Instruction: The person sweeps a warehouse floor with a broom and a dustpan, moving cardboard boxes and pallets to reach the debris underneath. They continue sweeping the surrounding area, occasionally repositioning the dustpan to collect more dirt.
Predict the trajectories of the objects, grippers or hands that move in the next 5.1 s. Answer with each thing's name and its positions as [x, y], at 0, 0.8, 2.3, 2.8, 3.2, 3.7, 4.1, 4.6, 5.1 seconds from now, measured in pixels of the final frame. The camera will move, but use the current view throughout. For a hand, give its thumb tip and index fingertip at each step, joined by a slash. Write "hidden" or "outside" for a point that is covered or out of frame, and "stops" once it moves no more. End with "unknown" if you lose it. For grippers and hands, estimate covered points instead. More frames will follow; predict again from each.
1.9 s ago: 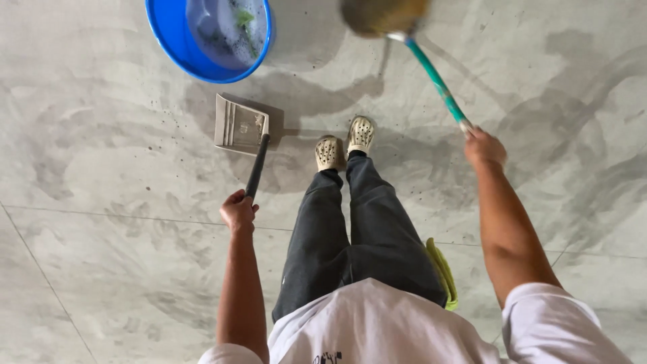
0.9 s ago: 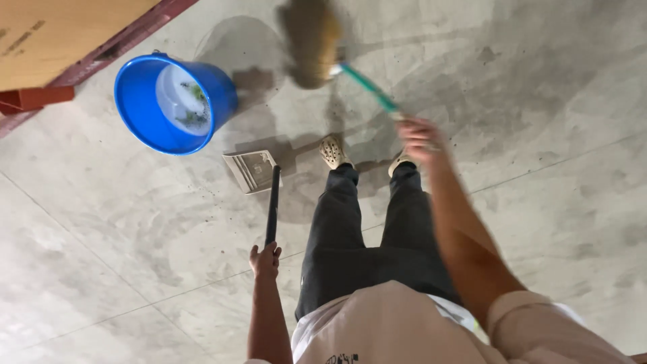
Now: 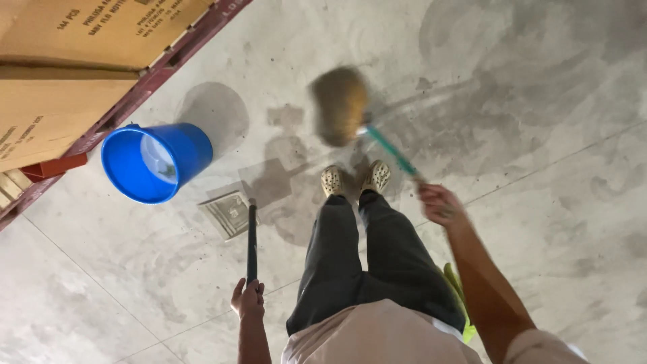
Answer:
straw broom with green handle: [374, 133] [414, 29] outside outside outside outside outside outside outside
beige dustpan with black handle: [231, 214] [237, 64] [238, 47] [236, 107] [231, 40] [234, 50] [244, 83] [242, 105] [256, 61]
left hand: [256, 280]/[244, 279] [232, 173]/[216, 163] [222, 137]/[212, 136] [218, 142]/[218, 148] [213, 133]/[202, 129] [217, 134]/[207, 126] [235, 174]/[226, 167] [238, 188]/[228, 183] [253, 168]/[244, 161]
right hand: [429, 184]/[430, 187] [445, 170]/[447, 182] [409, 68]/[408, 55] outside outside [363, 90]/[362, 81] [345, 57]/[334, 59] [363, 99]/[365, 107] outside

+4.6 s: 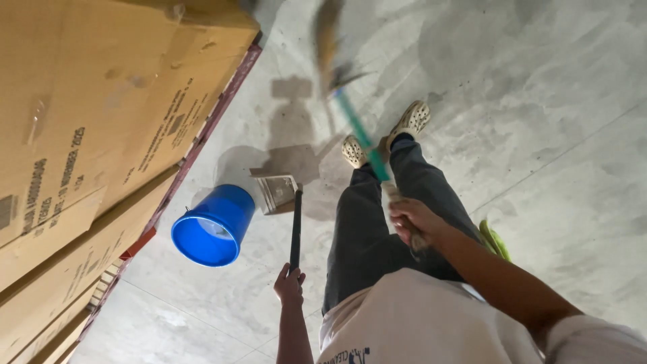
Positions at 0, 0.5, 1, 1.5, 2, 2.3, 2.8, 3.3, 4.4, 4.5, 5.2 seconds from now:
straw broom with green handle: [347, 107] outside [440, 79] [512, 119] [458, 258] [496, 98] [406, 248] [467, 82] [476, 165] [517, 155] [444, 235]
beige dustpan with black handle: [280, 193] [282, 159] [318, 94] outside outside outside outside [504, 6] [495, 51] [496, 59] [504, 52]
left hand: [299, 270]/[289, 263] [308, 257]/[297, 249] [324, 214]/[311, 204] [347, 133]/[346, 115] [384, 9]/outside outside outside outside [440, 27]/[445, 19] [445, 39]/[449, 26] [443, 64]/[444, 51]
right hand: [390, 207]/[393, 211] [514, 18]/[509, 26] [510, 141]/[496, 145] [510, 263]/[499, 271] [433, 252]/[426, 256] [429, 103]/[421, 101] [338, 271]/[336, 271] [406, 64]/[398, 56] [436, 141]/[429, 143] [443, 177]/[432, 175] [415, 219]/[409, 213]

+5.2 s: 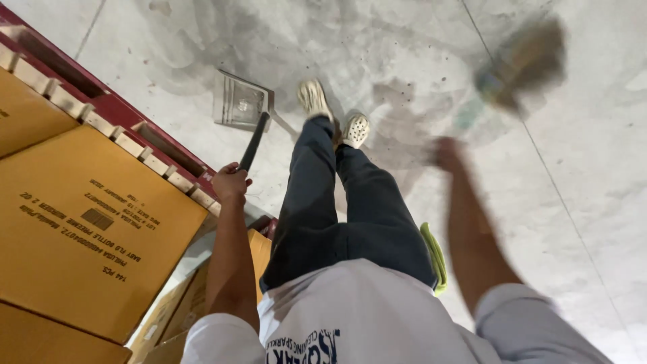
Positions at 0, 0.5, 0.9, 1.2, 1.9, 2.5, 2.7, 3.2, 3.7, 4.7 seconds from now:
straw broom with green handle: [483, 99] outside [476, 26] outside outside outside outside [299, 60] outside outside
beige dustpan with black handle: [244, 104] [238, 96] [216, 94] [203, 92] [211, 94] [179, 106] [182, 129] [244, 198] [253, 175] [251, 188]
left hand: [244, 172]/[239, 165] [235, 172]/[231, 165] [242, 175]/[241, 170] [244, 176]/[242, 170] [289, 165]/[282, 172] [309, 132]/[305, 150] [319, 146]/[318, 166] [366, 166]/[369, 188] [361, 116]/[370, 138] [342, 110]/[352, 125]
right hand: [442, 135]/[433, 139] [455, 163]/[457, 147] [448, 68]/[444, 69] [272, 76]/[283, 71] outside outside [298, 4]/[304, 8] [302, 0]/outside outside outside

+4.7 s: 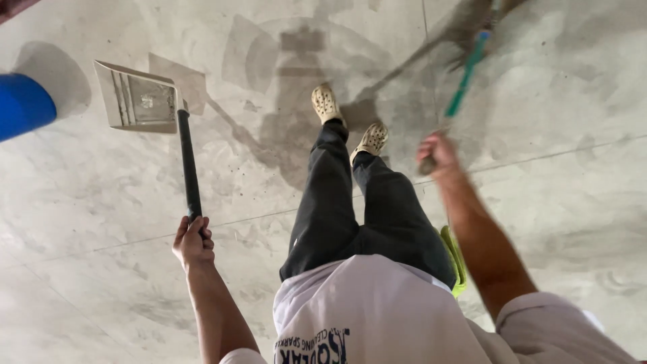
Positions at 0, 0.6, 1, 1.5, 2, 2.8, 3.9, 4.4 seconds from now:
straw broom with green handle: [478, 49] [246, 61] outside outside outside outside outside outside
beige dustpan with black handle: [143, 100] [79, 77] [95, 77] [130, 116] [149, 62] outside outside outside
left hand: [200, 218]/[191, 215] [161, 196]/[147, 194] [168, 187]/[160, 186] [187, 203]/[181, 206] [208, 168]/[199, 169] [316, 82]/[291, 84] [336, 50]/[310, 48] [331, 4]/outside
right hand: [431, 132]/[435, 139] [304, 94]/[302, 97] [330, 81]/[343, 93] outside [320, 12]/[331, 21] outside outside [488, 43]/[495, 53]

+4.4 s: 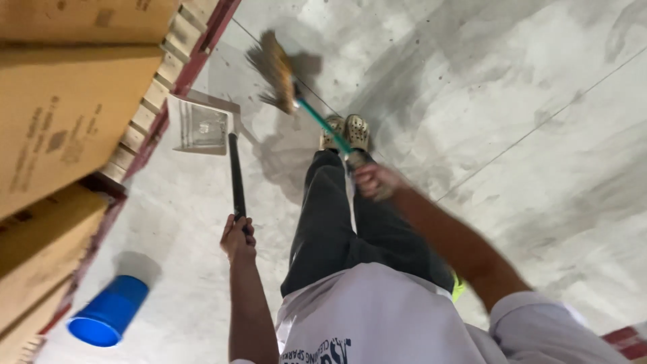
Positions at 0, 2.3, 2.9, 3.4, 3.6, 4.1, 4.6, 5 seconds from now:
straw broom with green handle: [306, 107] [477, 120] [610, 172] [505, 7] outside outside outside outside
beige dustpan with black handle: [203, 127] [388, 20] outside outside outside outside outside [363, 36]
left hand: [244, 218]/[232, 214] [333, 72]/[329, 63] [339, 74]/[334, 67] [350, 69]/[348, 64] [348, 61]/[346, 56] [356, 59]/[355, 52] [373, 97]/[359, 87] [417, 158]/[397, 149]
right hand: [360, 170]/[368, 173] [423, 165]/[416, 167] [581, 216]/[581, 217] [482, 106]/[481, 100] [566, 94]/[571, 68] outside outside outside

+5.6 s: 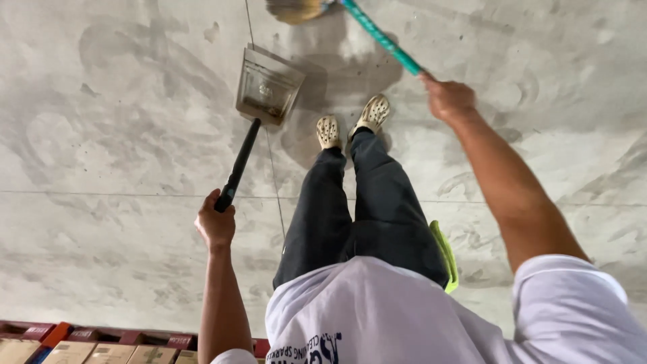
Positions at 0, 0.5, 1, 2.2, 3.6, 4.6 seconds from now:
straw broom with green handle: [357, 13] [352, 69] [446, 91] [437, 129] [374, 140] [420, 116]
beige dustpan with black handle: [268, 88] [241, 117] [264, 101] [359, 85] [333, 84] [339, 116]
left hand: [229, 209]/[217, 193] [212, 228]/[200, 212] [225, 213]/[219, 194] [335, 128]/[336, 122] [306, 130]/[306, 127] [299, 174]/[304, 158]
right hand: [434, 93]/[422, 76] [445, 174]/[436, 152] [509, 191]/[510, 178] [415, 190]/[408, 196] [388, 220]/[388, 211] [473, 227]/[472, 212]

